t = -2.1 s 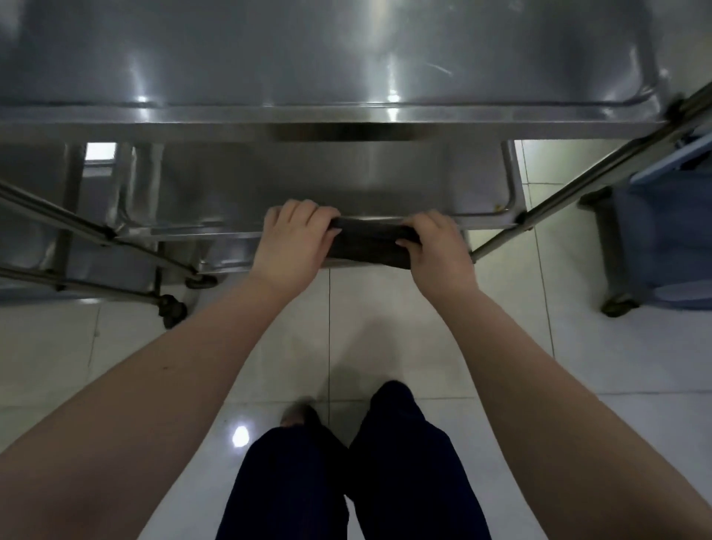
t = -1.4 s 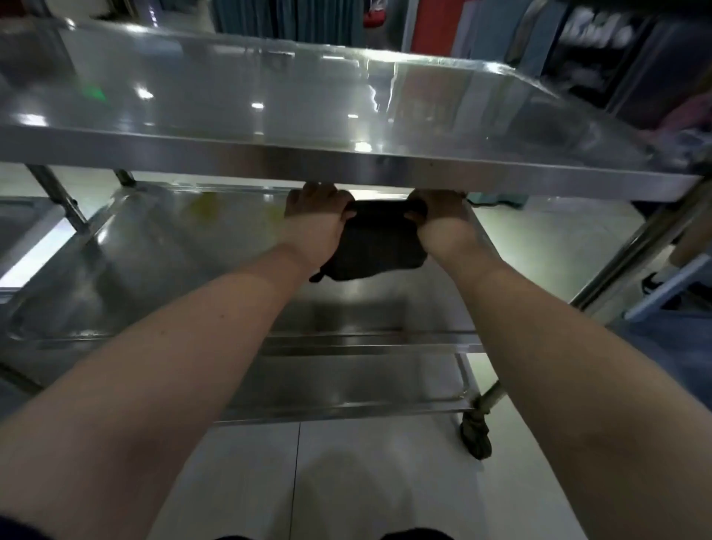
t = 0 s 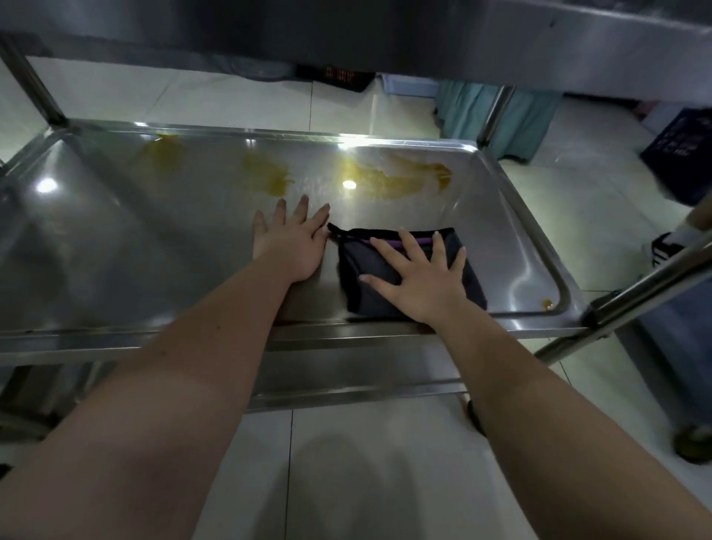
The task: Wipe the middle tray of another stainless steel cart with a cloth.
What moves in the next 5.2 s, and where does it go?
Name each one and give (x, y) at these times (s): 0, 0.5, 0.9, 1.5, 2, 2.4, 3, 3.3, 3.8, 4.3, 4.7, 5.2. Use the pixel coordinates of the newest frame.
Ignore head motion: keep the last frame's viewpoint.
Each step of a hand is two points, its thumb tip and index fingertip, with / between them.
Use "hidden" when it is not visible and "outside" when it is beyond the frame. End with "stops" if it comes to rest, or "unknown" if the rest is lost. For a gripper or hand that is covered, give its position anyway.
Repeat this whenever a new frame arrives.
dark folded cloth with purple stripe: (407, 273) (394, 277) (472, 276) (443, 275) (396, 195) (412, 270) (408, 187) (445, 184) (472, 194) (405, 261) (401, 266) (370, 193)
left hand: (322, 225)/(325, 200) (322, 223)/(325, 200) (325, 221)/(327, 198) (340, 219)/(335, 193) (330, 213)/(330, 188) (329, 214)/(328, 188) (329, 211)/(325, 185) (334, 212)/(328, 186) (337, 212)/(329, 185) (330, 214)/(327, 187) (296, 217)/(290, 190) (297, 215)/(293, 188)
right hand: (364, 277)/(375, 236) (340, 282)/(355, 241) (431, 274)/(438, 237) (404, 275)/(409, 235) (357, 193)/(369, 172) (372, 268)/(381, 229) (372, 184)/(383, 164) (404, 175)/(423, 161) (438, 187)/(454, 172) (364, 264)/(374, 227) (359, 272)/(366, 232) (324, 190)/(343, 170)

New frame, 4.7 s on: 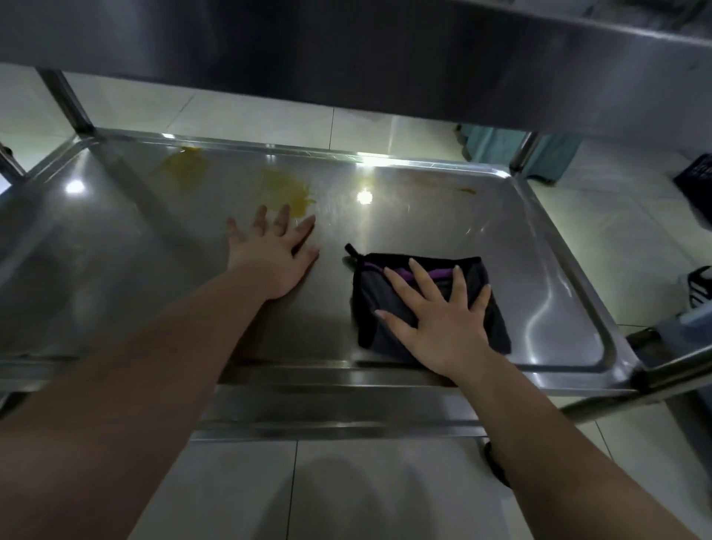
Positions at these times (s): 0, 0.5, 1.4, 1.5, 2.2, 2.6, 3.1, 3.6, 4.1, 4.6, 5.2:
dark folded cloth with purple stripe: (427, 305) (394, 219) (385, 224) (379, 210) (427, 209) (501, 227) (456, 283) (388, 313) (517, 316) (343, 321) (331, 313)
left hand: (315, 242)/(310, 212) (316, 240)/(313, 210) (314, 240)/(312, 209) (314, 239)/(312, 208) (323, 238)/(318, 208) (322, 240)/(316, 211) (319, 245)/(314, 215) (322, 244)/(315, 215) (325, 246)/(316, 215) (245, 236)/(257, 206) (361, 295)/(345, 253)
right hand: (380, 310)/(390, 264) (346, 214)/(367, 191) (338, 219)/(357, 194) (332, 204)/(353, 184) (379, 204)/(398, 185) (465, 223)/(482, 208) (427, 290)/(435, 251) (338, 334)/(351, 278) (474, 313)/(485, 272) (276, 332)/(302, 277) (378, 273)/(380, 248)

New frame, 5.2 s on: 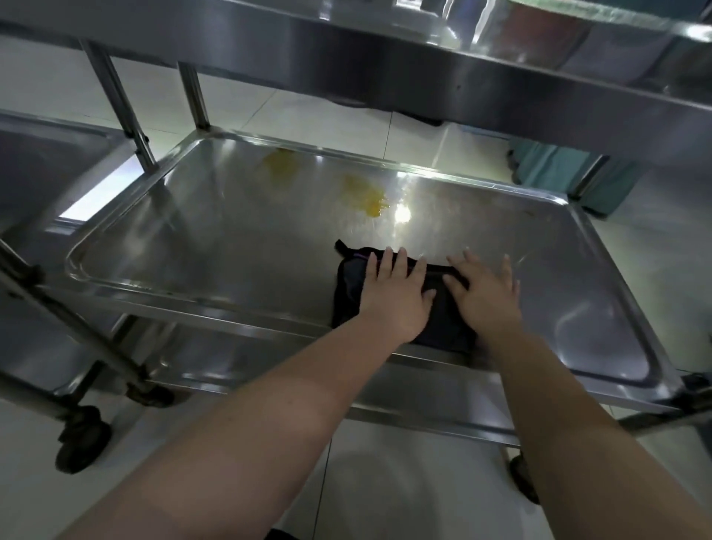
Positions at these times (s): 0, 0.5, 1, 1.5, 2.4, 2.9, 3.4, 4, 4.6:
dark folded cloth with purple stripe: (403, 301) (329, 285) (337, 263) (348, 211) (312, 238) (323, 213) (264, 284) (160, 276) (171, 228)
left hand: (433, 288)/(420, 251) (376, 279)/(357, 237) (392, 270)/(380, 222) (396, 219)/(385, 185) (368, 246)/(352, 207) (373, 226)/(357, 193) (325, 304)/(311, 251) (217, 289)/(203, 236) (217, 241)/(211, 198)
right hand: (446, 273)/(449, 252) (424, 276)/(433, 252) (400, 231)/(406, 210) (406, 227)/(408, 209) (394, 231)/(399, 212) (393, 232)/(397, 212) (359, 218)/(363, 199) (279, 231)/(290, 203) (248, 238)/(256, 210)

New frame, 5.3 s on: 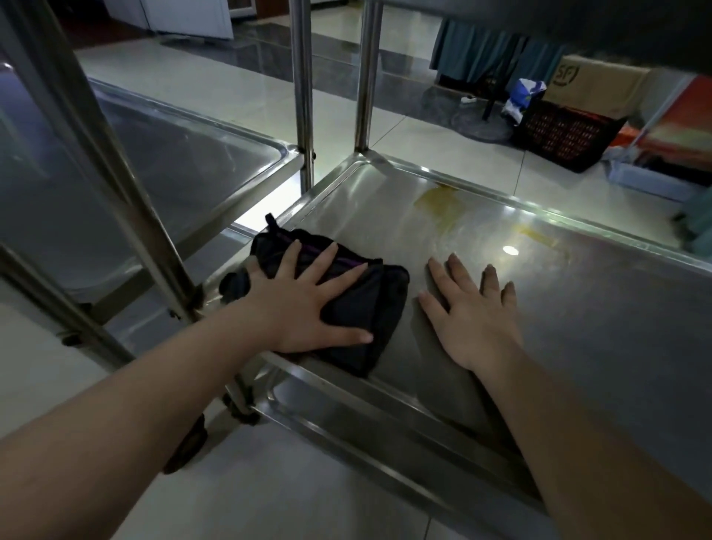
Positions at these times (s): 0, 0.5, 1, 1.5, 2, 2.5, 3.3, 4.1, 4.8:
dark folded cloth with purple stripe: (320, 301) (376, 219) (315, 301) (329, 307) (440, 237) (395, 354) (400, 230) (377, 223) (402, 312)
left hand: (371, 336)/(364, 262) (424, 243)/(413, 199) (364, 342)/(360, 266) (395, 350)/(386, 273) (508, 263)/(481, 218) (462, 418)/(449, 328) (455, 255)/(436, 213) (439, 245)/(418, 205) (466, 359)/(446, 287)
right hand: (422, 289)/(434, 254) (424, 289)/(445, 250) (423, 290)/(442, 255) (505, 307)/(513, 274) (506, 311)/(516, 275) (505, 312)/(515, 277) (508, 314)/(516, 275) (497, 331)/(482, 284) (493, 331)/(484, 287)

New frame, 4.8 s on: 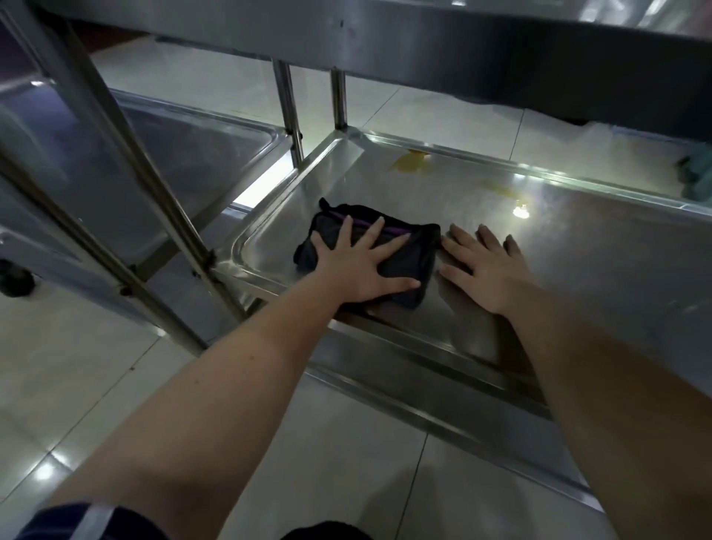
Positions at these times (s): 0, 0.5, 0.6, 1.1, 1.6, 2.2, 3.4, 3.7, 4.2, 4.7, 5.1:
dark folded cloth with purple stripe: (369, 255) (371, 276) (372, 275) (432, 299) (389, 246) (419, 225) (526, 250) (538, 252) (532, 250) outside (586, 249)
left hand: (417, 284)/(406, 234) (428, 307)/(411, 247) (432, 310)/(414, 248) (506, 344)/(482, 274) (454, 266)/(420, 222) (477, 244)/(447, 205) (600, 280)/(563, 233) (560, 224)/(550, 204) (492, 242)/(487, 212) (518, 259)/(520, 231) (513, 257)/(513, 231)
right hand: (443, 264)/(441, 232) (441, 263)/(439, 233) (449, 263)/(448, 234) (587, 284)/(588, 258) (593, 282)/(592, 255) (596, 282)/(596, 252) (600, 279)/(603, 253) (616, 275)/(607, 255) (491, 238)/(500, 212) outside (540, 240)/(553, 217)

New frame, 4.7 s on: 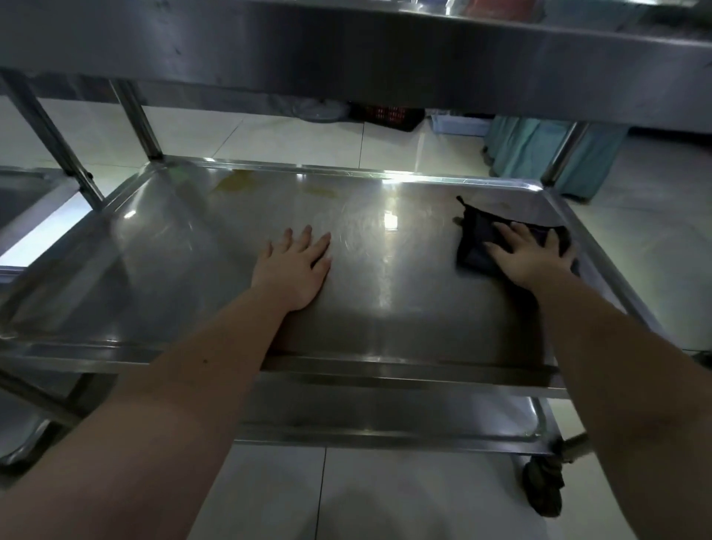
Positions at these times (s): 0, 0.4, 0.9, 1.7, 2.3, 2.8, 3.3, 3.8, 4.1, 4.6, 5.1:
dark folded cloth with purple stripe: (514, 247) (386, 233) (454, 259) (395, 264) (432, 477) (422, 477) (465, 360) (458, 412) (472, 407) (433, 400) (463, 406)
left hand: (326, 255)/(326, 229) (321, 255)/(320, 231) (324, 255)/(324, 235) (367, 282)/(372, 262) (379, 442)/(383, 425) (390, 459)/(391, 448) (442, 350)/(439, 335) (414, 402)/(412, 381) (390, 374)/(387, 349) (380, 370)/(381, 345) (382, 371)/(380, 345)
right hand: (483, 244)/(497, 227) (345, 233)/(357, 210) (412, 257)/(429, 233) (454, 278)/(437, 269) (467, 464)/(469, 445) (445, 472)/(449, 461) (495, 353)/(496, 343) (460, 405)/(465, 382) (441, 406)/(450, 374) (399, 401)/(408, 370) (429, 406)/(437, 374)

